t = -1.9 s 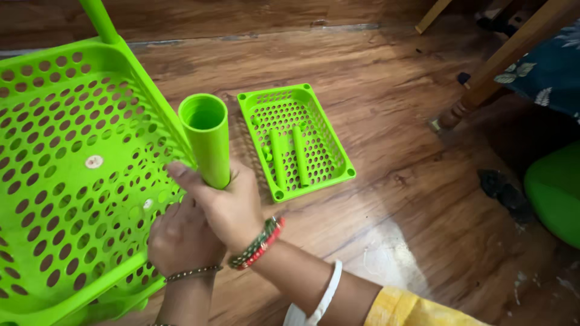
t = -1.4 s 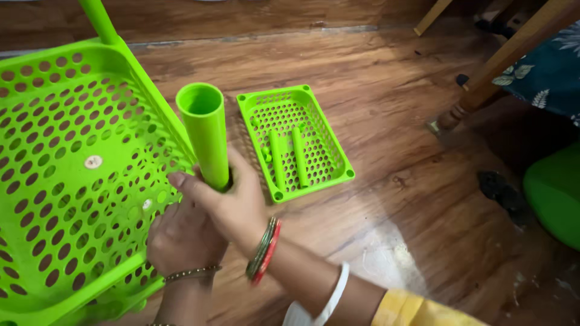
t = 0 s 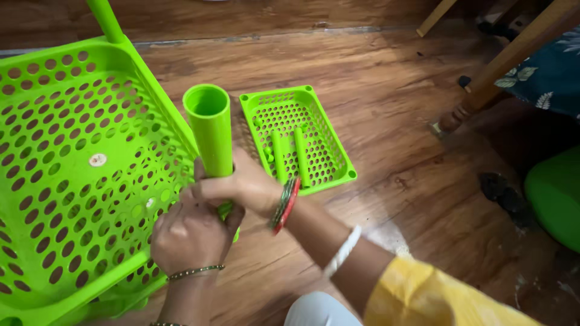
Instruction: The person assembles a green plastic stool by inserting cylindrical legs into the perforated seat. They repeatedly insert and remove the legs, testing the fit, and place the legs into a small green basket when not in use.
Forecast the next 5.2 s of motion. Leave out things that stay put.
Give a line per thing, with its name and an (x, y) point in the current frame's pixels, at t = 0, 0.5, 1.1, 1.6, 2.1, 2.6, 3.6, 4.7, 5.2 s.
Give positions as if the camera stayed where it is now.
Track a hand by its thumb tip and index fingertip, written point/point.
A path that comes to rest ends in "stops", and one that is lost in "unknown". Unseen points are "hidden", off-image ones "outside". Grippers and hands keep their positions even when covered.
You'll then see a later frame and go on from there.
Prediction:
left hand: (238, 201)/(207, 189) (222, 195)/(210, 181) (221, 198)/(206, 191) (241, 200)/(210, 203) (221, 195)/(211, 180) (227, 200)/(202, 190) (217, 197)/(206, 192) (217, 199)/(207, 191) (220, 201)/(204, 180)
right hand: (190, 192)/(202, 186) (172, 169)/(205, 188) (170, 179)/(199, 171) (191, 204)/(213, 193) (169, 170)/(202, 182) (194, 197)/(202, 192) (178, 183)/(197, 182) (178, 173)/(190, 178) (177, 178)/(196, 179)

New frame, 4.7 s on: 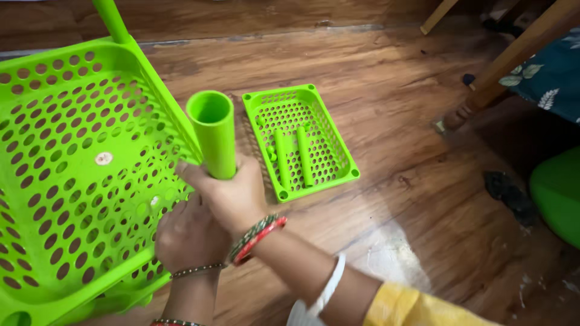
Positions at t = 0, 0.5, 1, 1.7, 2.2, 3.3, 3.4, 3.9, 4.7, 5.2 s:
left hand: (221, 196)/(211, 188) (223, 197)/(207, 178) (233, 199)/(205, 174) (221, 197)/(213, 180) (242, 197)/(212, 175) (219, 193)/(209, 185) (224, 195)/(210, 186) (217, 192)/(207, 172) (238, 191)/(210, 201) (232, 199)/(208, 194)
right hand: (182, 171)/(195, 175) (181, 175)/(200, 176) (181, 190)/(203, 191) (175, 165)/(204, 175) (187, 184)/(205, 188) (171, 157)/(200, 170) (171, 165)/(201, 182) (176, 172)/(202, 164) (195, 190)/(221, 149) (220, 205)/(204, 174)

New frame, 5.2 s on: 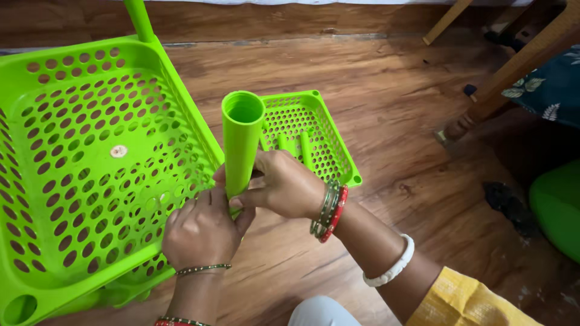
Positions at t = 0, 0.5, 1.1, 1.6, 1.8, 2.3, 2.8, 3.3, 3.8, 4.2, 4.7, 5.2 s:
green plastic tube leg: (240, 153) (232, 148) (265, 117) (253, 128) (243, 132) (257, 130) (283, 133) (306, 158) (314, 163) (309, 170) (302, 163) (302, 163)
left hand: (243, 200)/(220, 194) (244, 195)/(223, 202) (251, 195)/(221, 202) (212, 168)/(209, 152) (215, 153)/(212, 133) (235, 148)/(238, 128) (274, 139)/(273, 129) (293, 145)/(291, 148) (293, 142)/(291, 145) (293, 151)/(286, 155) (311, 142)/(290, 136) (267, 167)/(245, 131)
right hand: (235, 205)/(219, 175) (225, 200)/(228, 160) (243, 172)/(241, 148) (253, 149)/(242, 147) (251, 151)/(244, 141) (269, 145)/(257, 134) (293, 146)/(284, 140) (311, 163)/(313, 160) (316, 176)/(324, 168) (314, 195)/(324, 176) (301, 179)/(309, 166) (213, 181)/(197, 164)

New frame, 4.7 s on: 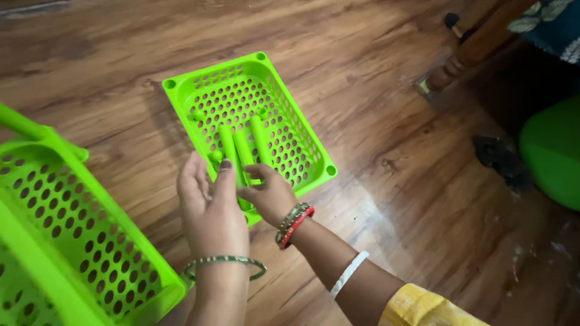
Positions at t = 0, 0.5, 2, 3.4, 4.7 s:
green plastic tube leg: (16, 121) (16, 121) (16, 121) (16, 121) (163, 111)
large green perforated plastic rack: (63, 240) (63, 240) outside outside outside
left hand: (223, 160)/(197, 149) (104, 260)/(25, 214) outside/(14, 309) outside (155, 262)/(109, 208)
right hand: (238, 190)/(249, 167) (64, 253)/(42, 224) (66, 239)/(27, 230) outside/(12, 316) (31, 262)/(87, 248)

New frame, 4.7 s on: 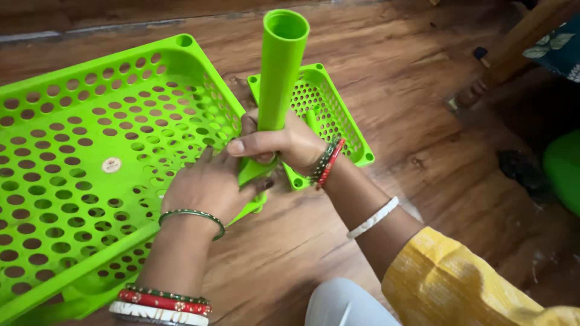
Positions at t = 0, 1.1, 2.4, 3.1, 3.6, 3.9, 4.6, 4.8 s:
green plastic tube leg: (275, 86) (266, 93) (274, 87) (272, 86) (267, 85) (270, 91) stops
left hand: (270, 184)/(235, 150) (254, 174)/(239, 142) (265, 168)/(241, 135) (265, 165)/(234, 146) (256, 168)/(240, 137) (264, 166)/(234, 143) stops
right hand: (233, 149)/(257, 148) (232, 105)/(246, 120) (244, 153)/(265, 138) (231, 140)/(254, 142) (223, 110)/(248, 114) (231, 140)/(259, 143) (233, 134)/(255, 140) (238, 147)/(258, 141)

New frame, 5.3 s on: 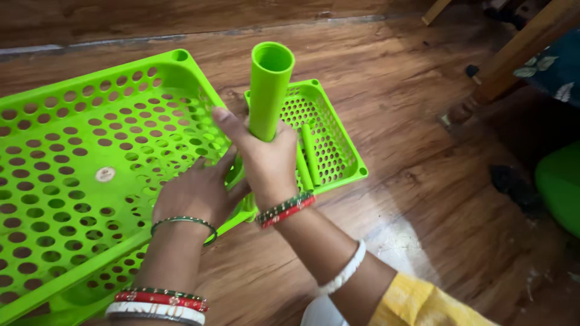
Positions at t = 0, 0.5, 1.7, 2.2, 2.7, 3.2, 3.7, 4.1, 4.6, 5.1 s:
right hand: (220, 115)/(241, 140) (221, 130)/(238, 143) (221, 134)/(242, 150) (222, 140)/(247, 127) (227, 152)/(245, 151) (242, 164)/(263, 140) (247, 169)/(251, 139) (248, 171)/(256, 142) (236, 156)/(242, 130) (233, 149)/(253, 149)

